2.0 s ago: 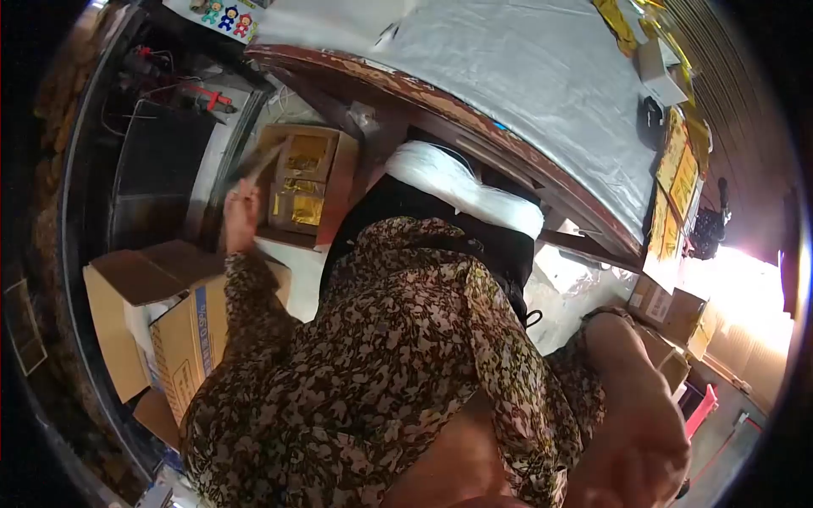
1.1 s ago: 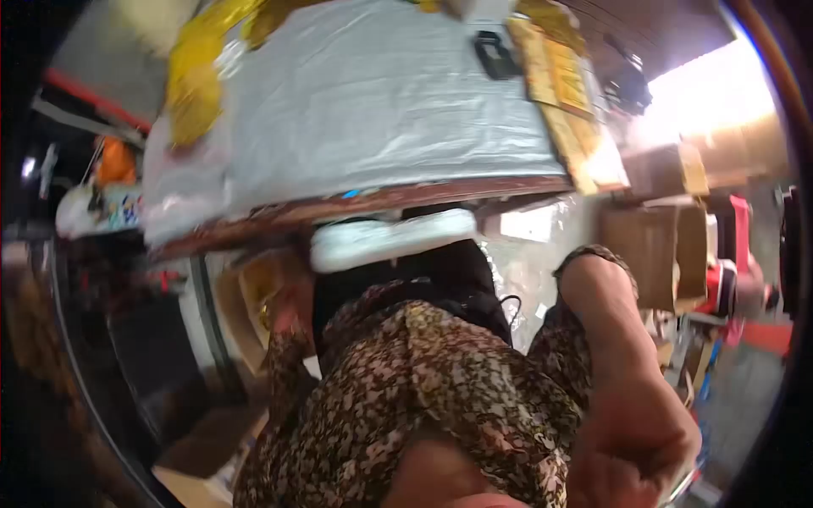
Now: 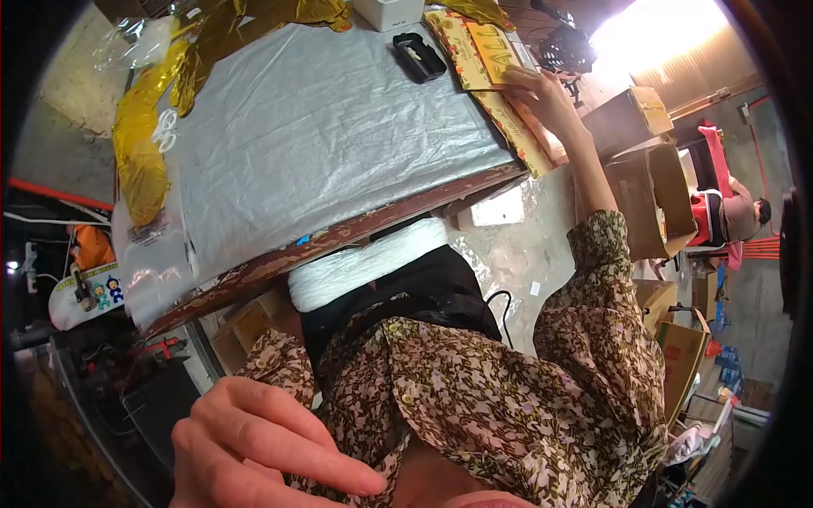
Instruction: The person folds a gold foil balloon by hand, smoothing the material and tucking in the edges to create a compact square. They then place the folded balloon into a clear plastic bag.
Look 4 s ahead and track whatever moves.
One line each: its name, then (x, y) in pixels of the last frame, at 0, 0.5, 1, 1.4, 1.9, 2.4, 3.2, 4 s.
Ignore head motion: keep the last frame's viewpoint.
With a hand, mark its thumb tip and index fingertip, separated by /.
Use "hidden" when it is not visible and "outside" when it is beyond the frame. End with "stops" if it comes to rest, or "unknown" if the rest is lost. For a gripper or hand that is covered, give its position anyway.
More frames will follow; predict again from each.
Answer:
gold foil letter A balloon: (241, 28) (241, 28) (241, 28) (241, 28) outside outside (224, 2) (100, 44)
right hand: (516, 92)/(506, 71) (524, 82)/(513, 70) (393, 65)/(362, 39) (294, 52)/(318, 23) (296, 52)/(320, 24) (301, 21)/outside (308, 22)/(314, 16) (289, 26)/(300, 9)

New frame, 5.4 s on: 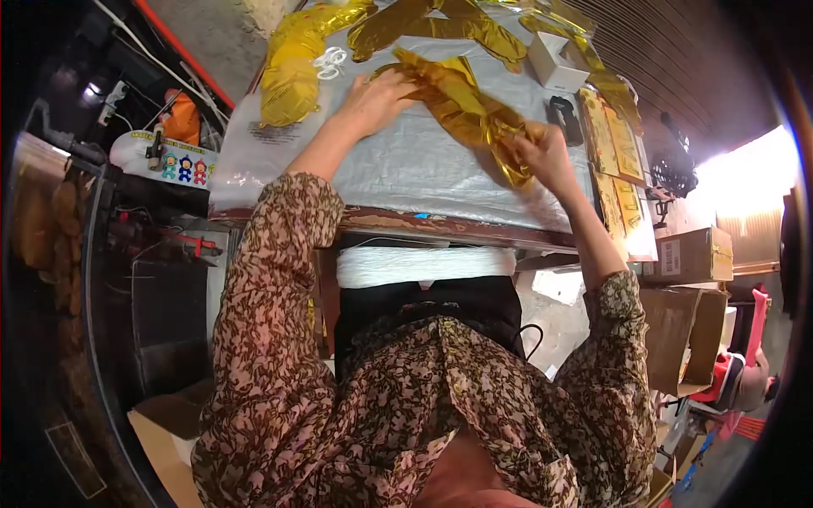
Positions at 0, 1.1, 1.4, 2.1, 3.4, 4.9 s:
gold foil letter A balloon: (460, 108) (407, 108) (371, 106) stops
clear plastic bags with printed warning: (254, 159) (254, 159) (254, 159) (254, 159) (253, 160) (270, 166)
left hand: (410, 98)/(411, 87) (361, 193)/(364, 173) (297, 134)/(299, 123) (277, 99)/(277, 100) (197, 155)/(201, 141) (246, 107)/(228, 85)
right hand: (509, 134)/(511, 139) (440, 113)/(437, 84) (439, 120)/(444, 89) (328, 77)/(335, 70) (253, 194)/(243, 183) (312, 120)/(323, 82)

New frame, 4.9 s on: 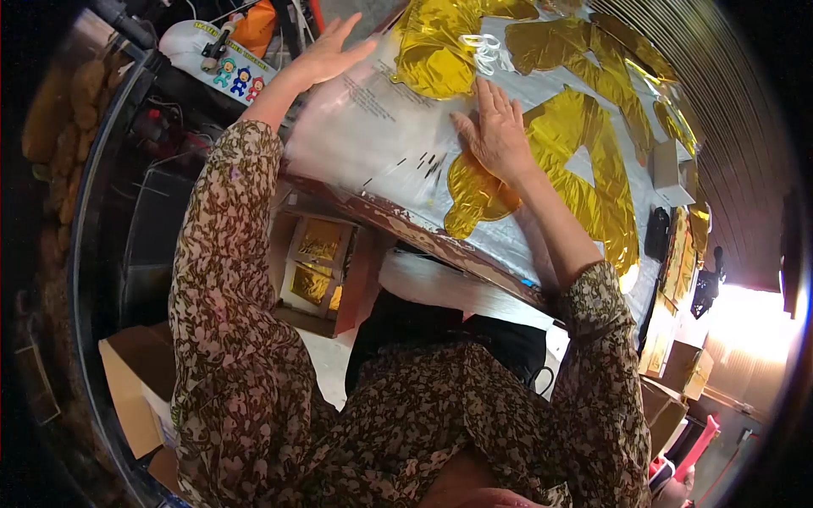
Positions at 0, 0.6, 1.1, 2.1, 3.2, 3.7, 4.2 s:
gold foil letter L balloon: (438, 44) (438, 44) (438, 44) (443, 32) (452, 9) outside (466, 16)
clear plastic bags with printed warning: (368, 133) (378, 137) (389, 148) stops
left hand: (372, 53)/(354, 15) (373, 68)/(345, 52) (427, 99)/(436, 81) (425, 82)/(421, 61) (424, 17)/(421, 52) (454, 16)/(441, 23) (425, 16)/(419, 22)
right hand: (455, 115)/(483, 78) (464, 108)/(478, 78) (477, 63)/(469, 34) (468, 72)/(464, 57) (490, 14)/(487, 13) (481, 16)/outside (520, 18)/(519, 20)

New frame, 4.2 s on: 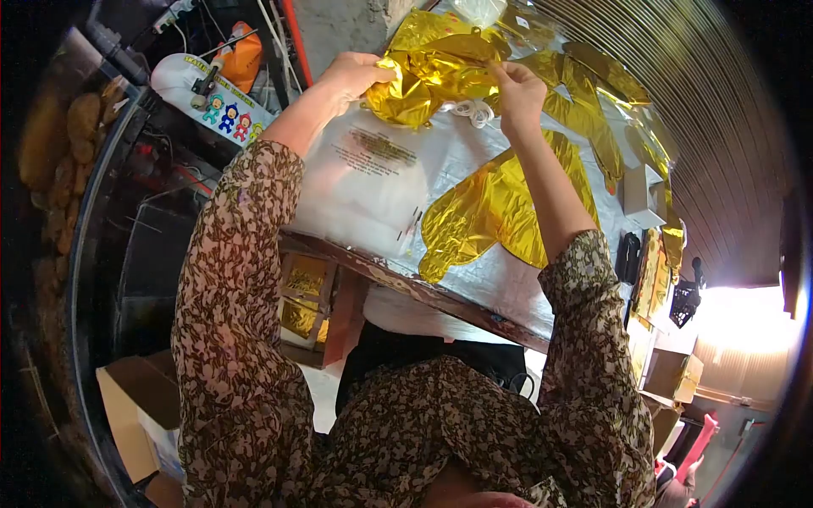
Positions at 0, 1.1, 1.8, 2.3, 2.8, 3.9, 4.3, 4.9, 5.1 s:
gold foil letter L balloon: (438, 63) (440, 33) (542, 75) (663, 168) (574, 192) (502, 188) (516, 165) (512, 161) (511, 159)
left hand: (399, 68)/(393, 73) (452, 67)/(452, 61) unknown
right hand: (490, 64)/(489, 66) (458, 6)/(460, 18) unknown

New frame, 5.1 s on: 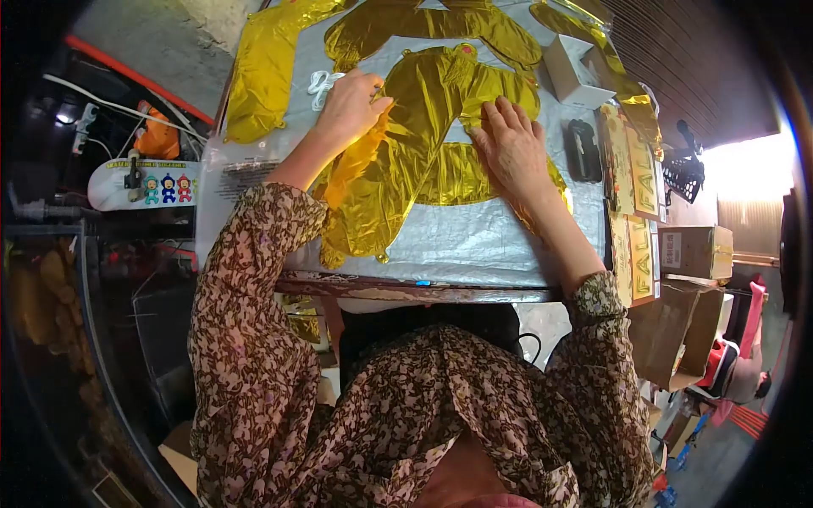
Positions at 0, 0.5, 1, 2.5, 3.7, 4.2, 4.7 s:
gold foil letter L balloon: (400, 140) (409, 135) (439, 113) (438, 101) stops
gold foil letter F balloon: (610, 63) (610, 63) (623, 92) (628, 83) (615, 55) hidden hidden
left hand: (387, 100)/(378, 82) (420, 117)/(421, 98) (456, 131)/(460, 109) (659, 123)/(650, 109) (664, 23)/(662, 24) unknown
right hand: (477, 131)/(491, 103) (474, 135)/(491, 107) (656, 123)/(662, 126) (672, 117)/(665, 120) (608, 86)/(606, 71) unknown

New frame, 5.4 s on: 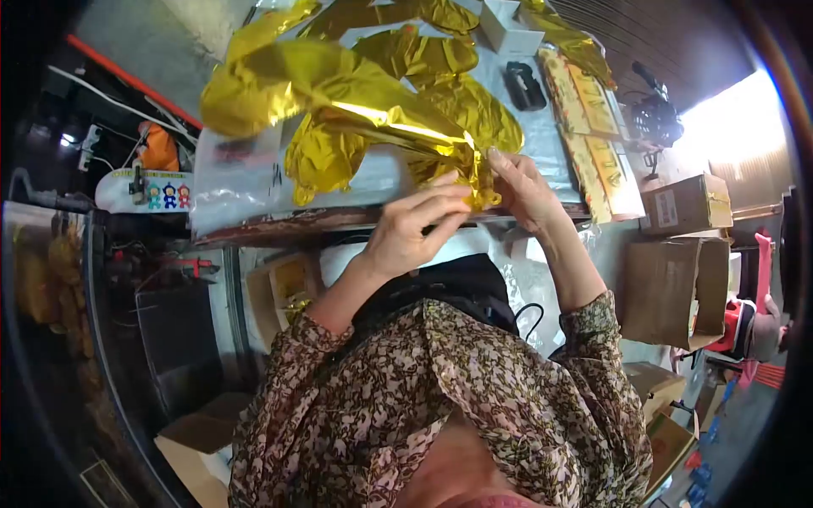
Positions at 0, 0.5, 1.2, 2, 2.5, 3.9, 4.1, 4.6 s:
gold foil letter F balloon: (349, 102) (355, 174) (397, 212) (438, 98) (446, 103) (441, 103) (441, 103) (453, 114)
left hand: (459, 216)/(464, 207) (449, 267)/(454, 243) (288, 205)/(264, 197) (315, 3)/outside (370, 37)/(354, 21) (367, 76)/(367, 65) stops
right hand: (492, 151)/(473, 167) (468, 197)/(464, 194) (489, 207)/(488, 206) (519, 203)/(518, 198) (497, 162)/(500, 159) (513, 154)/(513, 154) (515, 156)/(516, 156) (516, 154)/(519, 160)

